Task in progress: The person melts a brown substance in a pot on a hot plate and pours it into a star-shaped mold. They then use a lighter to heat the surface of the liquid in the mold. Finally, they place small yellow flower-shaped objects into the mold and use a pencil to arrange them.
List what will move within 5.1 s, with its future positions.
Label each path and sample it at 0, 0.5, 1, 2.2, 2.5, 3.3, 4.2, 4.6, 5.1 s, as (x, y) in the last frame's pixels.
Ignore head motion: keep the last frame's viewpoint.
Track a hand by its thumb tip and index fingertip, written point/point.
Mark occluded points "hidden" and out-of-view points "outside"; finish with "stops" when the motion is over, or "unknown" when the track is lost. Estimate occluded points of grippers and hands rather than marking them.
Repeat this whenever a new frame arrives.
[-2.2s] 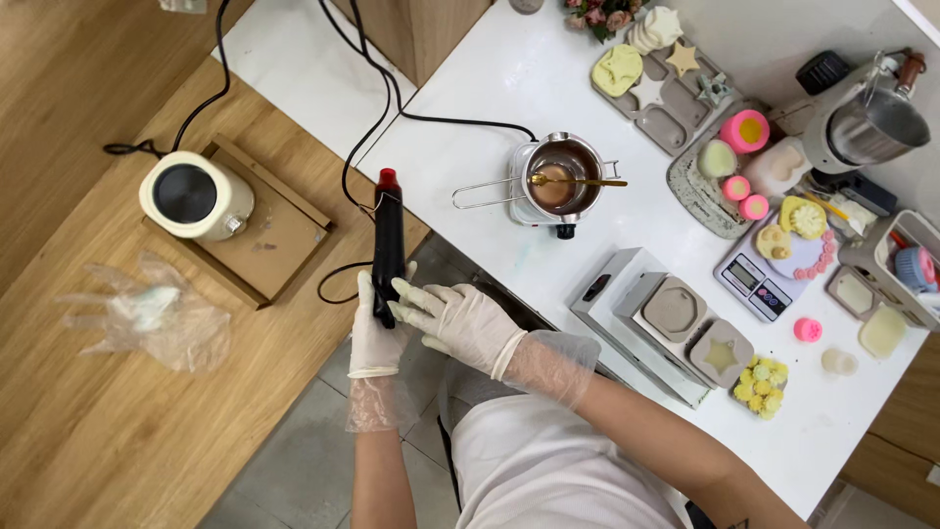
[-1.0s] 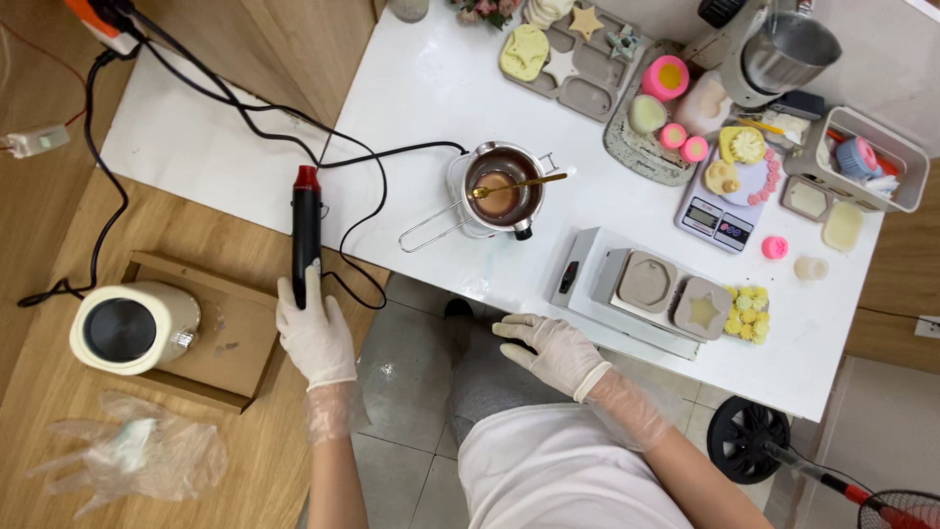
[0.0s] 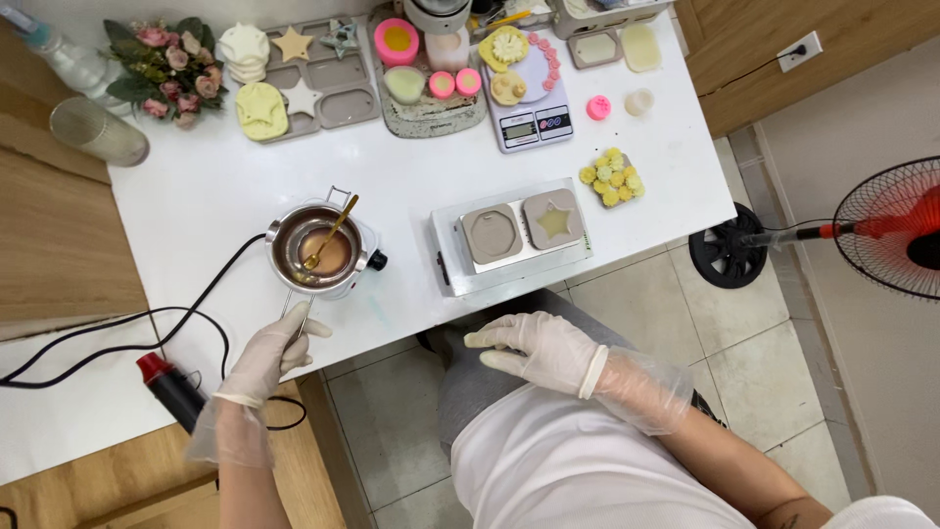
steel melting pot with wire handle: (317, 247) (356, 267) (438, 282) (474, 242) (464, 253) (467, 243) (483, 236) (486, 237) (497, 227)
gold spoon: (331, 232) (369, 240) (451, 247) (489, 234) (485, 209) (498, 193) (506, 186) (510, 181) (514, 172)
left hand: (303, 302)/(327, 335) (381, 344)/(397, 374) (495, 341)/(519, 368) (528, 296)/(548, 323) (520, 308)/(537, 336) (517, 300)/(525, 329) (525, 296)/(534, 329) (526, 297)/(536, 330) (532, 292)/(543, 322)
right hand: (487, 361)/(474, 343) (509, 344)/(476, 316) (497, 202)/(470, 167) (494, 184)/(481, 203) (505, 155)/(489, 176) (523, 139)/(503, 161) (532, 132)/(510, 154) stops

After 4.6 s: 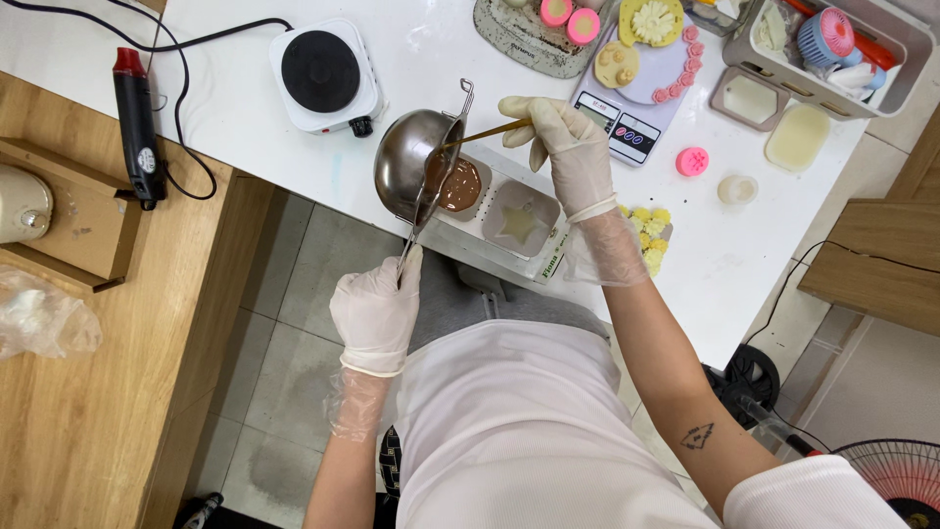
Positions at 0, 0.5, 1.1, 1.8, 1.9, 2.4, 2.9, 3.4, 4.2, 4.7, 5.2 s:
steel melting pot with wire handle: (419, 168) (429, 166) (429, 167) (430, 169) (428, 167) (426, 164) (438, 169) (434, 169) (441, 171) (433, 172) (433, 174)
gold spoon: (482, 134) (494, 129) (494, 144) (490, 156) (494, 131) (490, 157) (491, 150) (493, 131) (488, 151) (488, 138) (486, 146)
right hand: (539, 101)/(509, 106) (542, 109)/(511, 112) (545, 103)/(517, 121) (541, 111)/(517, 128) (545, 106)/(516, 118) (540, 120)/(517, 132) (513, 138)/(495, 138) (537, 123)/(511, 129) (512, 137)/(494, 150) (525, 118)/(503, 132) (531, 117)/(510, 137)

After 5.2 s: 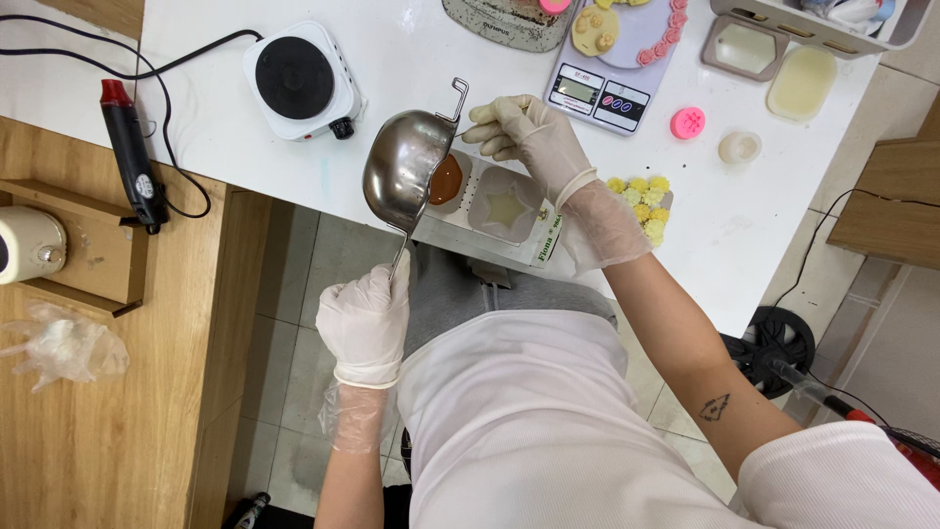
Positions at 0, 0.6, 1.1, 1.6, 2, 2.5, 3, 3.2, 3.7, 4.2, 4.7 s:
steel melting pot with wire handle: (407, 170) (404, 165) (408, 168) (412, 166) (411, 170) (404, 169) (397, 170) (393, 174) (388, 173) (386, 174) (379, 173)
gold spoon: (460, 135) (455, 128) (462, 141) (454, 148) (463, 139) (458, 145) (456, 138) (468, 155) (464, 165) (463, 164) (459, 155)
right hand: (501, 100)/(484, 123) (498, 98)/(476, 118) (512, 94)/(493, 121) (483, 119)/(462, 141) (513, 99)/(489, 125) (509, 101)/(489, 126) (509, 101)/(489, 125) (515, 106)/(500, 129) (516, 119)/(500, 141) (519, 121)/(502, 144) (524, 114)/(502, 135)

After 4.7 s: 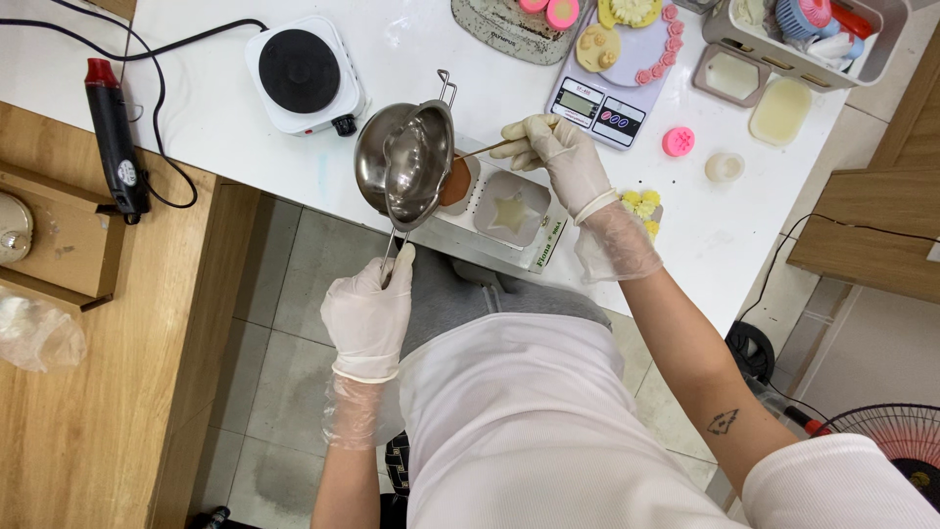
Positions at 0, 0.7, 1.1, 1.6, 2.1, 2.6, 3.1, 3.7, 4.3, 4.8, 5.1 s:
steel melting pot with wire handle: (404, 163) (318, 141) (245, 117) (258, 50) (264, 94) stops
gold spoon: (476, 151) (360, 144) (248, 145) (265, 79) (275, 125) stops
small translucent round mold: (724, 168) (724, 168) (724, 168) (724, 168) (724, 168) (724, 168) (724, 168) (724, 168) (720, 204) (727, 94) (703, 69)
left hand: (410, 251)/(397, 278) (343, 226)/(354, 267) (246, 186)/(295, 230) (266, 122)/(303, 165) (203, 140)/(234, 142) (154, 160)/(184, 161) (192, 203)/(231, 194) outside (708, 369)/(677, 316) (567, 374)/(544, 366) (567, 362)/(545, 355)
right hand: (537, 116)/(512, 136) (428, 122)/(402, 131) (270, 219)/(263, 200) (231, 230)/(225, 233) (219, 222)/(218, 226) (263, 246)/(262, 247) (303, 292)/(295, 283) (680, 284)/(691, 266) (707, 200)/(724, 187) (706, 94)/(724, 74) (681, 87)/(708, 49)

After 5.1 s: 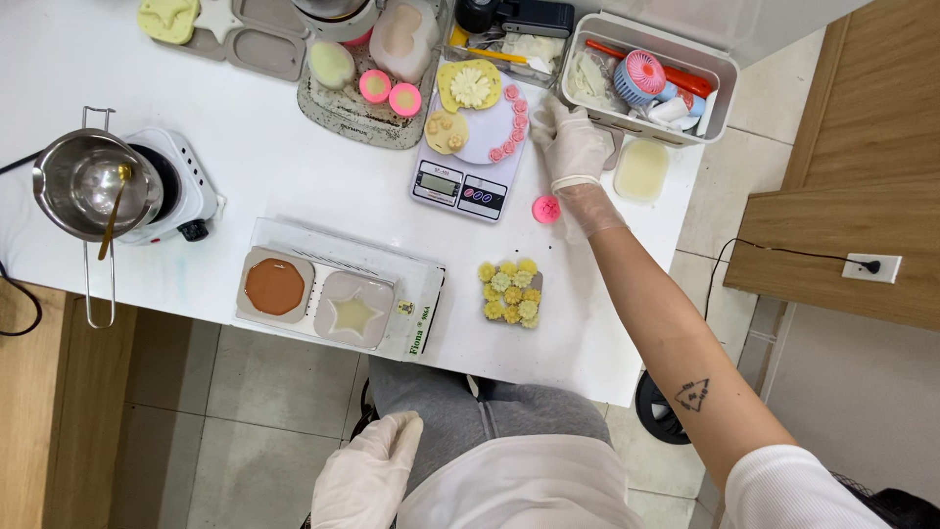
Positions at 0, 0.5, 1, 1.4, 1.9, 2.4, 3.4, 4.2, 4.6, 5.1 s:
small pink round mold: (546, 209) (546, 209) (545, 214) (541, 157) (544, 152) (537, 153) stops
left hand: (415, 428)/(406, 419) (427, 419)/(417, 406) (442, 414)/(430, 397) (436, 414)/(423, 401) (441, 412)/(428, 399) (444, 415)/(430, 397) (449, 413)/(433, 398) (478, 305)/(467, 291) (472, 274)/(476, 275) (466, 268)/(475, 268)
right hand: (535, 133)/(550, 97) (548, 192)/(576, 162) (537, 227)/(559, 195) (532, 177)/(568, 142) (535, 168)/(557, 149) (526, 169)/(549, 146) (559, 226)/(578, 203) (566, 302)/(557, 286) (527, 270)/(520, 266) (521, 270)/(521, 269)

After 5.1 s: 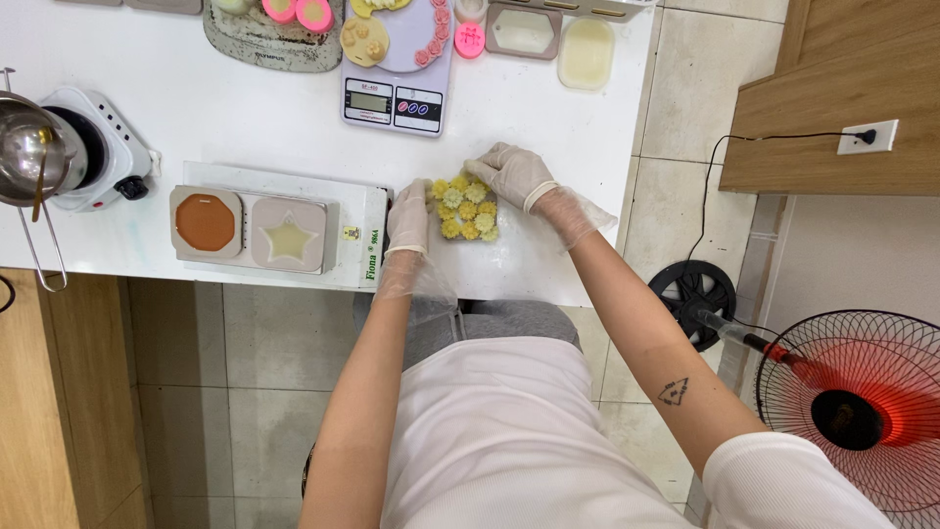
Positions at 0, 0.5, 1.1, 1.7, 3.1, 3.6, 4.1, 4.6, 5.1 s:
left hand: (420, 182)/(431, 184) (423, 183)/(435, 181) (431, 183)/(438, 183) (434, 185)/(437, 182) (435, 197)/(438, 189) (446, 204)/(438, 191) (438, 204)/(429, 194) (452, 277)/(426, 262) outside
right hand: (468, 167)/(472, 170) (475, 170)/(477, 173) (470, 168)/(474, 169) (491, 175)/(498, 176) (524, 212)/(518, 220) (508, 214)/(506, 216) (511, 218)/(508, 220) (524, 191)/(528, 191) (361, 204)/(364, 208)

